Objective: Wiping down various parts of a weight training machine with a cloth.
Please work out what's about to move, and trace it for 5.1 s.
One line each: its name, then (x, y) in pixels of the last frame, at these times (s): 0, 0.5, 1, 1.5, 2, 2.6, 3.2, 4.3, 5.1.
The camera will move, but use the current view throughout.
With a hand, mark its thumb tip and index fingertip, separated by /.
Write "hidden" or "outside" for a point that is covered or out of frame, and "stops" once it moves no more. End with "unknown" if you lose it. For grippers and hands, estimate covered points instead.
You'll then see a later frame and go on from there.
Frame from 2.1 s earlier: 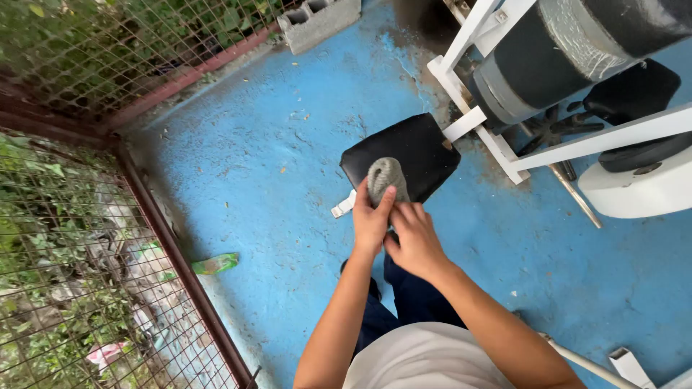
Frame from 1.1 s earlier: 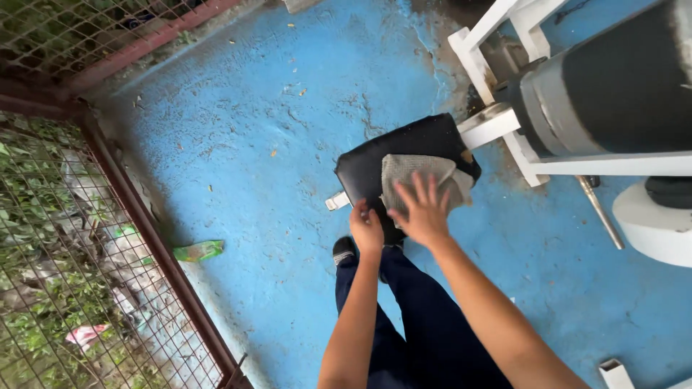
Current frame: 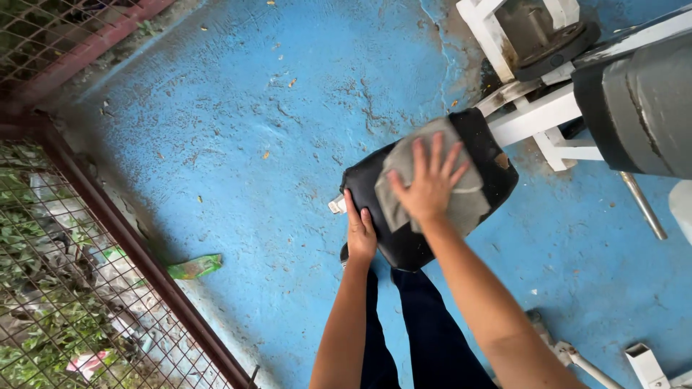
grey cleaning cloth: (432, 182) (449, 158) (455, 186) (416, 208) (441, 168) (491, 178) (494, 191) (457, 191) (487, 162)
left hand: (364, 208)/(344, 187) (364, 206)/(346, 187) (362, 218)/(355, 205) (361, 218)/(354, 201) (347, 214)/(338, 203) (410, 205)/(400, 179) (399, 204)/(398, 179) (405, 207)/(396, 180) (404, 209)/(397, 180)
right hand: (392, 172)/(415, 140) (409, 152)/(417, 123) (422, 195)/(423, 167) (372, 226)/(376, 194) (395, 163)/(422, 128) (469, 171)/(503, 146) (472, 196)/(513, 170) (426, 211)/(425, 172) (459, 177)/(466, 134)

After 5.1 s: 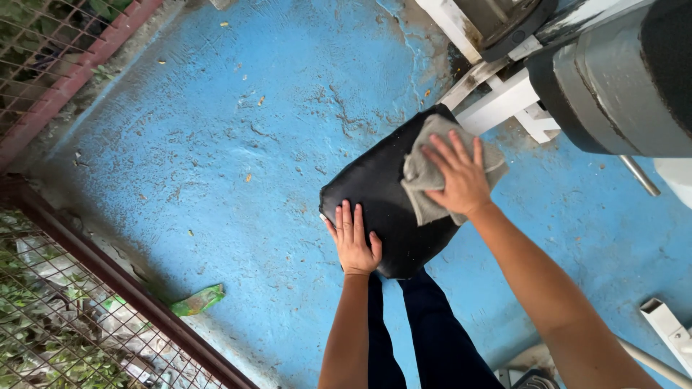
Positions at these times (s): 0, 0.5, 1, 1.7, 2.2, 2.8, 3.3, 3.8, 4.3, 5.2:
grey cleaning cloth: (450, 171) (406, 195) (386, 178) (398, 213) (474, 209) (466, 215) (457, 227) outside (652, 53) outside
left hand: (374, 233)/(360, 205) (370, 229)/(344, 207) (325, 262)/(309, 254) (320, 231)/(311, 221) (377, 228)/(361, 204) (399, 233)/(395, 210) (441, 227)/(418, 203) outside outside/(658, 40) unknown
right hand: (426, 190)/(423, 147) (378, 220)/(364, 183) (349, 188)/(354, 146) (364, 213)/(380, 172) (464, 212)/(487, 186) (456, 240)/(462, 197) (453, 239)/(471, 207) (668, 213)/outside unknown

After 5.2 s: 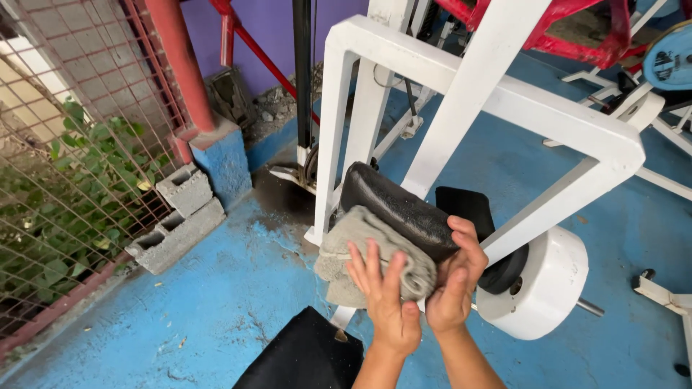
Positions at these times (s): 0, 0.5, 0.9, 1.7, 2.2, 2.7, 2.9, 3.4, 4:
grey cleaning cloth: (370, 257) (349, 247) (371, 290) (372, 269) (380, 269) (384, 233) (390, 256) (412, 229) (369, 239)
left hand: (412, 302)/(402, 251) (364, 265)/(346, 234) (404, 310)/(383, 286) (392, 291)/(373, 266) (422, 294)/(414, 273) (434, 265)/(426, 234) (437, 282)/(431, 255) (470, 259)/(465, 215) (393, 232)/(358, 207)
right hand: (460, 271)/(453, 237) (471, 271)/(455, 240) (465, 271)/(449, 241) (481, 280)/(463, 242) (477, 278)/(456, 236) (463, 265)/(448, 234) (476, 262)/(458, 231) (476, 251)/(473, 215) (468, 252)/(472, 215)

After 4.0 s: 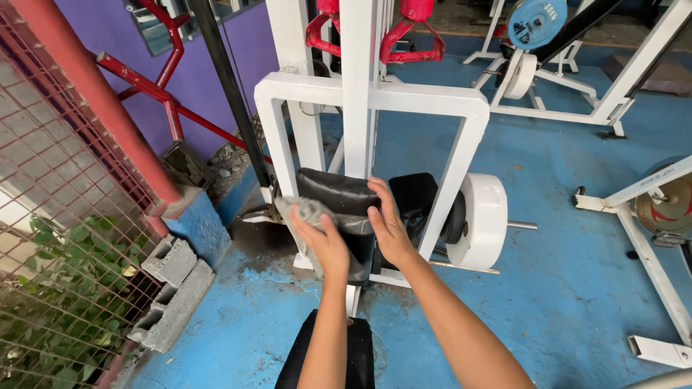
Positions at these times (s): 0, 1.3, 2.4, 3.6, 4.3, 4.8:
grey cleaning cloth: (311, 227) (316, 237) (337, 229) (321, 238) (328, 151) (320, 144)
left hand: (326, 216)/(296, 206) (338, 224)/(310, 208) (365, 230)/(343, 210) (328, 251)/(305, 235) (338, 160)/(313, 139) (335, 134)/(320, 129)
right hand: (370, 207)/(367, 182) (372, 209)/(365, 189) (368, 217)/(357, 199) (364, 274)/(361, 243) (351, 192)/(341, 158) (335, 163)/(327, 130)

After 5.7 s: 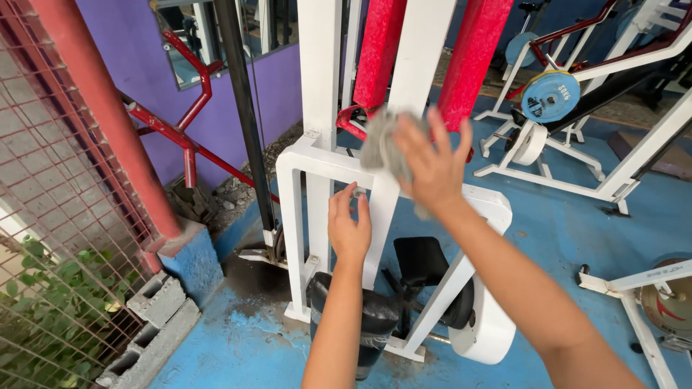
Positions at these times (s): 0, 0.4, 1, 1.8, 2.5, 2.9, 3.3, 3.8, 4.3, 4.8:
grey cleaning cloth: (395, 151) (387, 194) (390, 214) (399, 251) (388, 200) (424, 55) (398, 162) (403, 99) (405, 76) (399, 118)
left hand: (363, 197)/(356, 186) (354, 196)/(348, 185) (359, 203)/(356, 191) (346, 201)/(348, 192) (357, 203)/(354, 186) (364, 205)/(358, 184) (367, 202)/(358, 181) (369, 207)/(361, 186) (380, 210)/(373, 183) (378, 206)/(358, 175)
right hand: (392, 173)/(392, 129) (390, 206)/(383, 184) (399, 225)/(386, 204) (384, 269)/(375, 254) (379, 209)/(362, 197) (415, 98)/(401, 34) (398, 172)/(372, 159) (395, 143)/(386, 80) (411, 84)/(391, 56) (397, 133)/(370, 97)

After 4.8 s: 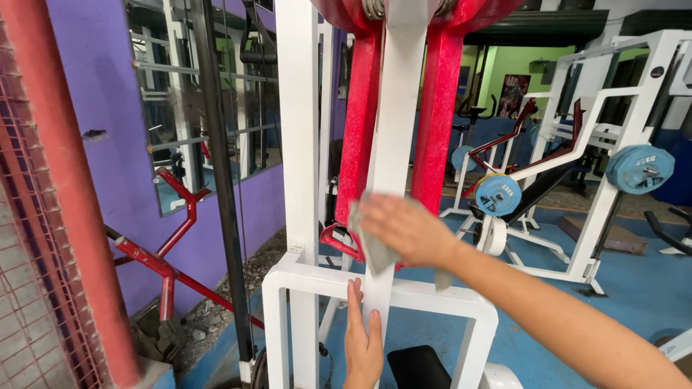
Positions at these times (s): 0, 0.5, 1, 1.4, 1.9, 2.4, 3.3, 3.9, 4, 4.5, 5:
grey cleaning cloth: (384, 232) (392, 197) (383, 159) (383, 98) (386, 108) (381, 153) (403, 57) (399, 67) (394, 65) (396, 4) (429, 19)
left hand: (373, 313)/(353, 284) (380, 233)/(360, 203) (380, 201)/(361, 163) (386, 216)/(373, 171) (398, 225)/(389, 185) (376, 217)/(354, 189) (380, 91)/(335, 14) (390, 125)/(350, 59) (396, 128)/(351, 58) (379, 80)/(334, 2) (421, 92)/(387, 25)
right hand: (384, 245)/(358, 218) (413, 229)/(365, 185) (396, 197)/(362, 143) (386, 128)/(372, 84) (379, 129)/(375, 91) (376, 173)/(364, 144) (349, 38)/(336, 6) (363, 90)/(356, 65) (359, 82)/(353, 66) (348, 18)/outside (402, 50)/(393, 21)

